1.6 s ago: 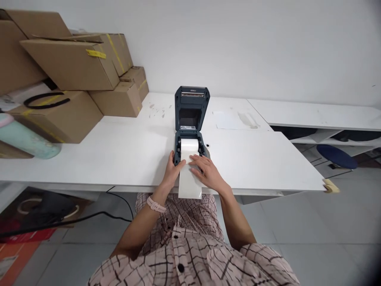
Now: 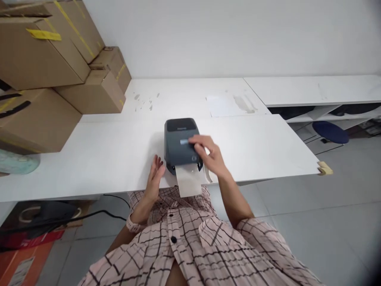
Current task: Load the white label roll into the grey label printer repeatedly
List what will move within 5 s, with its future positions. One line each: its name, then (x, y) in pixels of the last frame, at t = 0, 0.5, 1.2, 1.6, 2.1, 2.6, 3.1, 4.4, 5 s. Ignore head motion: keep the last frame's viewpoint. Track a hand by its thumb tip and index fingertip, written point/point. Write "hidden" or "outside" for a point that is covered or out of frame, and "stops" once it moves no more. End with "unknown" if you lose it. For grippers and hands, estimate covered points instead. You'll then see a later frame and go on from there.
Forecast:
grey label printer: (182, 144) (183, 146) (183, 145) (182, 143) (184, 145) (183, 146) (182, 133) (182, 131) (181, 130)
wide white label roll: hidden hidden hidden hidden hidden hidden (182, 144) (221, 129) (218, 134)
left hand: (164, 163)/(157, 153) (180, 157)/(171, 144) (185, 184)/(179, 191) (165, 167)/(164, 162) (169, 168)/(165, 154) (164, 167)/(165, 155) (170, 141)/(164, 129) (171, 148)/(169, 138) (171, 148)/(169, 138)
right hand: (196, 144)/(188, 143) (193, 155)/(199, 136) (194, 155)/(199, 137) (180, 162)/(176, 153) (195, 168)/(202, 150) (196, 166)/(201, 151) (195, 111)/(206, 84) (219, 134)/(216, 108) (213, 135)/(205, 125)

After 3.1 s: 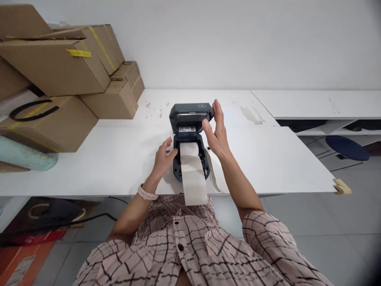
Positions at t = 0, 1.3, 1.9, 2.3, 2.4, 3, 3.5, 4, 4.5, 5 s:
wide white label roll: (189, 152) (228, 139) (225, 144) stops
narrow white label roll: (209, 150) (209, 150) (209, 150) (211, 149) (213, 148) (186, 156) stops
left hand: (178, 148)/(172, 136) (178, 155)/(177, 145) (177, 155)/(176, 145) (178, 155)/(177, 145) (178, 155)/(177, 145) (177, 155)/(177, 146) (178, 154)/(175, 145) (181, 153)/(177, 142) stops
right hand: (205, 122)/(216, 97) (226, 145)/(224, 119) (220, 145)/(213, 135) (208, 153)/(208, 149) (205, 152)/(209, 148) (186, 158)/(183, 156) (186, 173)/(181, 164) (200, 180)/(184, 173) (195, 181)/(185, 176) (197, 181)/(188, 177)

